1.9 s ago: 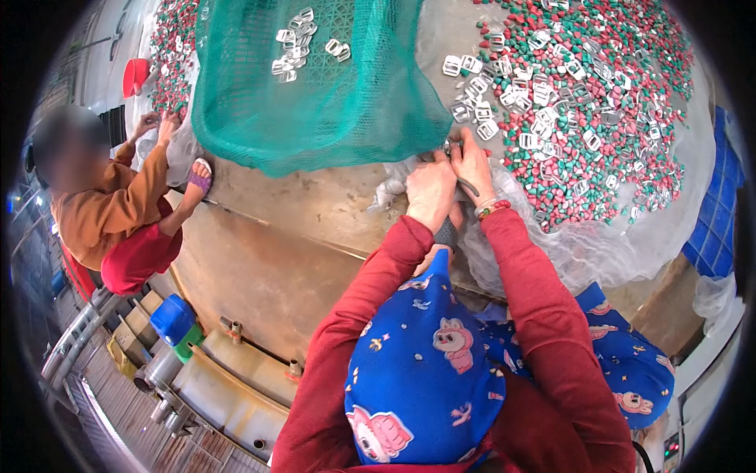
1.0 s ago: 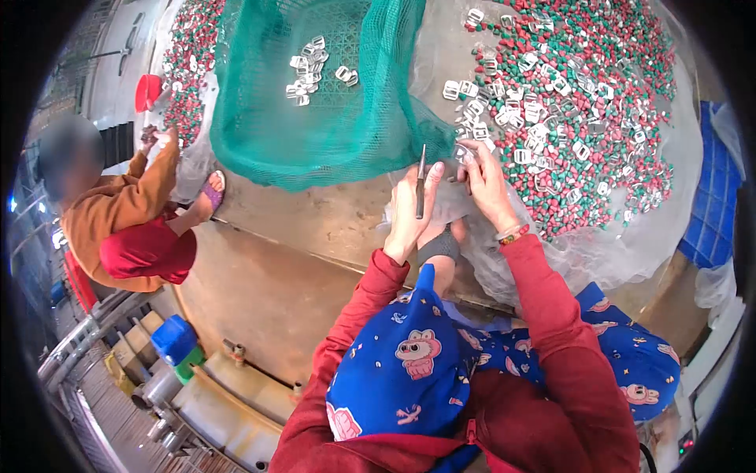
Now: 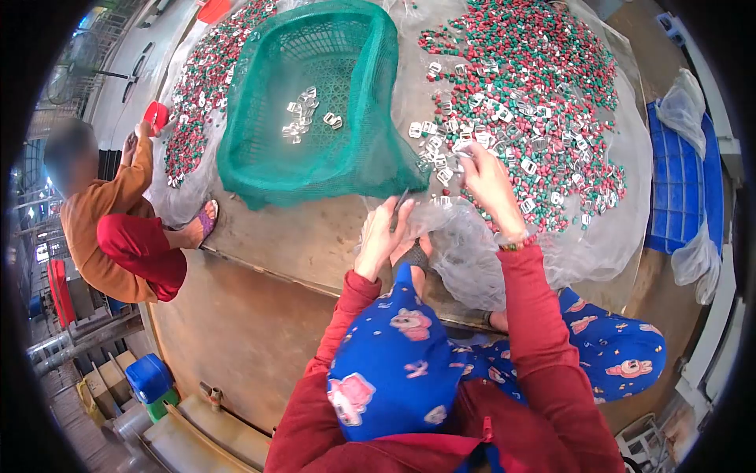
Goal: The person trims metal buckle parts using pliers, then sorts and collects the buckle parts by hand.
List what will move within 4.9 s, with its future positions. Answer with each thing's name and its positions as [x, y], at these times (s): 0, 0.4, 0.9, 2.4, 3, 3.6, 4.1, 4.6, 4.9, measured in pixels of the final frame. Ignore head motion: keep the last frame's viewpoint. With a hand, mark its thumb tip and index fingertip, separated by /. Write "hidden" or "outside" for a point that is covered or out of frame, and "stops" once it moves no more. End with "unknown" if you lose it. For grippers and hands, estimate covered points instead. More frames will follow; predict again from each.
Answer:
metal pliers: [397, 213] [376, 210] [398, 180] [399, 198] [402, 211] [408, 208] [391, 205] [388, 215] [394, 208]
silver metal buckle: hidden [425, 127] [444, 150] [421, 164] [410, 190] [409, 192] [415, 187] hidden hidden
left hand: [413, 209]/[403, 199] [389, 196]/[386, 197] [411, 172]/[401, 167] [404, 184]/[403, 178] [399, 202]/[393, 205] [400, 208]/[396, 208] [395, 205]/[386, 214] [388, 207]/[381, 216] [395, 192]/[388, 195]
right hand: [460, 154]/[457, 135] [431, 136]/[419, 130] [444, 152]/[437, 149] [426, 164]/[421, 164] [410, 185]/[409, 186] [411, 188]/[412, 185] [419, 186]/[419, 183] [417, 164]/[430, 154] [414, 171]/[414, 159]

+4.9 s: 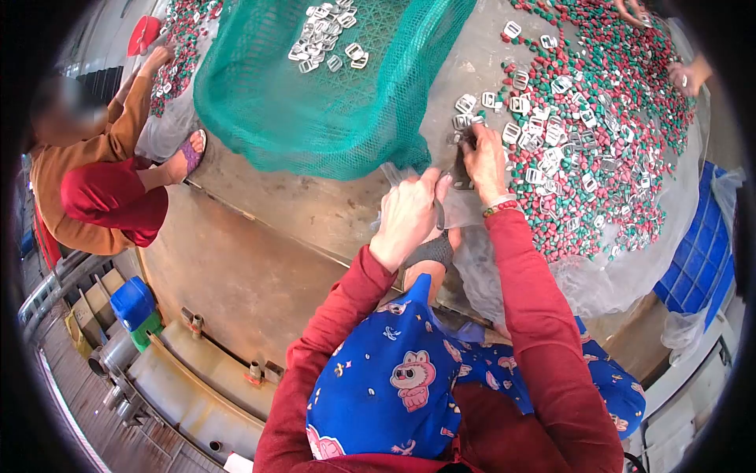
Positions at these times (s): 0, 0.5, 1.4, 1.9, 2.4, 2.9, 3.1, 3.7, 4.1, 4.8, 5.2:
metal pliers: [438, 201] [454, 194] [462, 191] [440, 203] [445, 201] [452, 202] [451, 202] [447, 201] [444, 191] [454, 201] [458, 198]
silver metal buckle: [463, 137] [454, 162] [453, 167] hidden hidden hidden hidden hidden hidden hidden hidden
silver metal buckle: hidden [482, 129] [482, 129] [482, 129] [487, 130] [468, 150] [471, 154] [407, 86] hidden hidden hidden
silver metal buckle: hidden [472, 118] [472, 118] [472, 118] [472, 118] [472, 118] [472, 118] [448, 106] [439, 101] [462, 162] [461, 161]
right hand: [466, 145]/[471, 130] [460, 168]/[457, 155] [455, 179]/[453, 159] [504, 55]/[491, 55] [478, 133]/[475, 131] [480, 144]/[463, 140] [480, 145]/[473, 151] [447, 99]/[437, 64] [442, 109]/[439, 92] [467, 160]/[466, 155] [463, 164]/[462, 156]

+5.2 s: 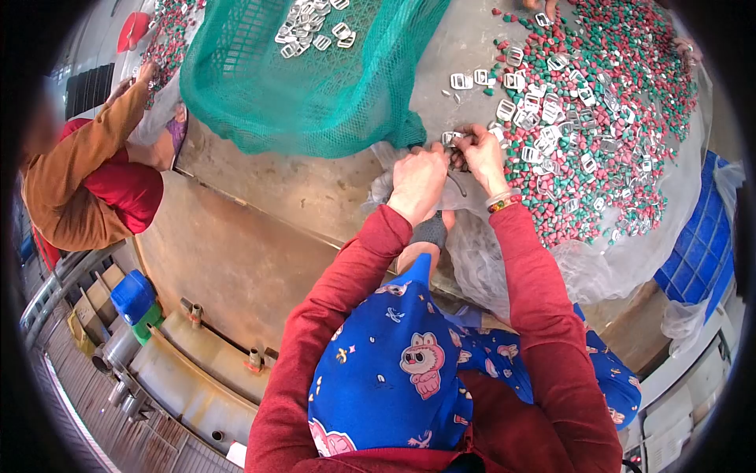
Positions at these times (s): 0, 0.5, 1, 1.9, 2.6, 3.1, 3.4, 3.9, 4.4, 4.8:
metal pliers: [450, 176] [456, 171] [459, 170] [456, 187] [415, 168] [423, 183] [444, 183] [445, 180] [455, 176] [455, 170]
silver metal buckle: [452, 138] [453, 140] [453, 139] [475, 153] hidden hidden hidden hidden hidden hidden
silver metal buckle: [496, 134] [496, 134] [496, 134] [496, 134] [496, 134] [490, 137] [485, 128] [492, 119] [464, 140] [459, 138]
left hand: [446, 160]/[433, 158] [438, 162]/[434, 158] [444, 157]/[434, 155] [460, 167]/[452, 158] [442, 158]/[442, 164] [443, 174]/[434, 175] [461, 170]/[453, 165] [462, 166]/[451, 162] [450, 159]/[440, 154] [449, 157]/[440, 154]
right hand: [455, 142]/[455, 133] [454, 142]/[453, 134] [452, 144]/[451, 136] [479, 146]/[467, 144] [510, 103]/[518, 94] [501, 139]/[492, 123] [495, 145]/[490, 128] [487, 130]/[489, 105] [469, 145]/[464, 129] [473, 145]/[464, 127]

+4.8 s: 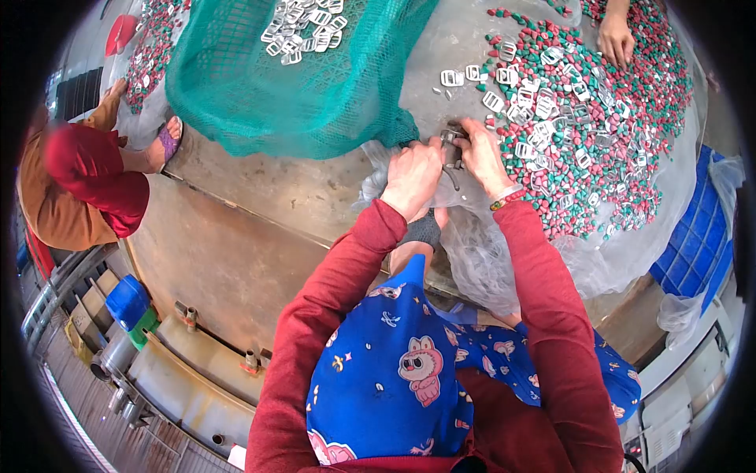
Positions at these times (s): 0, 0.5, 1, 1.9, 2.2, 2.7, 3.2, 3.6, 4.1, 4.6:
metal pliers: [448, 168] [464, 162] [447, 168] [437, 172] [447, 183] [447, 179] [458, 212] [460, 188] [462, 201] [435, 189]
silver metal buckle: [451, 135] [458, 144] [469, 147] [457, 169] [466, 136] [468, 167] [487, 138] [493, 149] [475, 163] [474, 162]
left hand: [441, 154]/[432, 151] [453, 149]/[442, 147] [454, 158]/[453, 141] [444, 166]/[436, 151] [458, 171]/[452, 153] [456, 160]/[445, 154] [473, 201]/[467, 192] [469, 189]/[463, 168] [469, 183]/[453, 178] [459, 175]/[456, 178]
right hand: [466, 142]/[456, 123] [462, 151]/[448, 138] [474, 154]/[465, 140] [463, 160]/[455, 150] [480, 139]/[473, 128] [474, 158]/[466, 152] [499, 141]/[492, 126] [496, 159]/[496, 144] [485, 161]/[478, 153] [479, 154]/[470, 156]

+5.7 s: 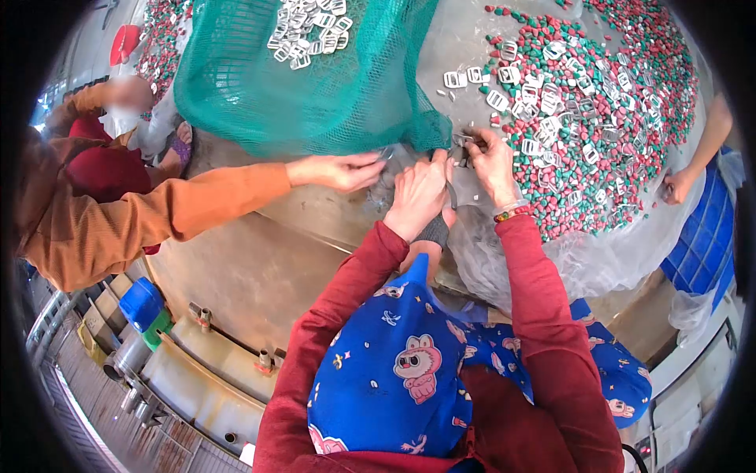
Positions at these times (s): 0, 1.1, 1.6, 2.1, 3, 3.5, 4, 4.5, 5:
metal pliers: [450, 184] [463, 171] [494, 221] [452, 182] [458, 161] [463, 158] [466, 169] [460, 179] [458, 188]
silver metal buckle: [464, 141] [459, 144] [462, 139] [468, 133] [461, 138] [459, 144] [467, 140] [467, 139] [488, 132]
left hand: [450, 163]/[440, 163] [445, 164]/[440, 156] [489, 188]/[472, 186] [457, 159]/[447, 160] [454, 150]/[444, 153] [453, 151]/[446, 149] [458, 157]/[447, 152] [454, 164]/[443, 162] [465, 173]/[450, 172]
right hand: [470, 142]/[469, 130] [471, 151]/[460, 134] [469, 142]/[469, 133] [477, 143]/[472, 126] [472, 146]/[463, 126] [473, 151]/[460, 131] [471, 147]/[466, 130] [472, 145]/[463, 128] [495, 139]/[486, 120]

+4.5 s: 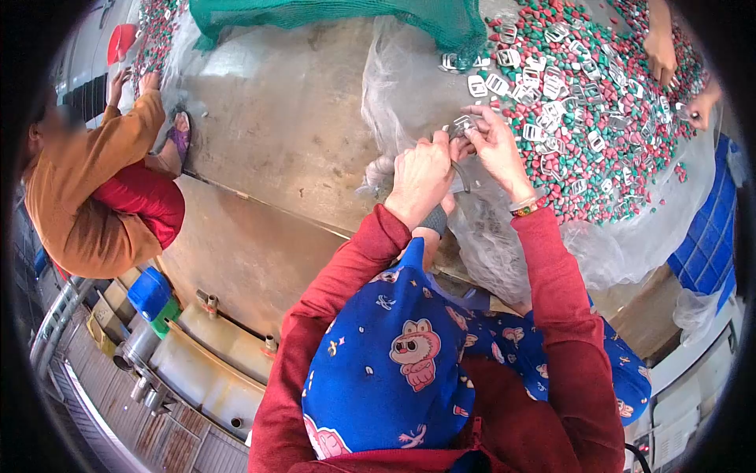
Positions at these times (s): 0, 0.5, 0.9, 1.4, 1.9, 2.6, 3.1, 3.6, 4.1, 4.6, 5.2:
metal pliers: [456, 166] [452, 175] [450, 167] [450, 168] [452, 175] [455, 171] [450, 183] [436, 180] [445, 178] [444, 186] [430, 174]
silver metal buckle: [464, 124] [486, 117] [469, 121] [468, 123] [466, 140] [467, 137] [483, 153] [479, 130] [465, 141] [460, 143] [454, 158]
left hand: [450, 149]/[439, 148] [459, 159]/[443, 159] [459, 149]/[446, 146] [453, 151]/[442, 144] [456, 164]/[447, 155] [445, 164]/[442, 154] [467, 169]/[457, 166] [449, 162]/[437, 171] [451, 162]/[437, 168] [445, 168]/[436, 169] [443, 167]/[436, 146]
right hand: [470, 130]/[460, 113] [492, 124]/[483, 104] [488, 126]/[475, 105] [466, 135]/[469, 105] [479, 134]/[463, 126] [473, 131]/[460, 127] [490, 132]/[475, 128] [493, 126]/[480, 116] [478, 137]/[469, 128] [474, 139]/[462, 130] [462, 158]/[453, 143]

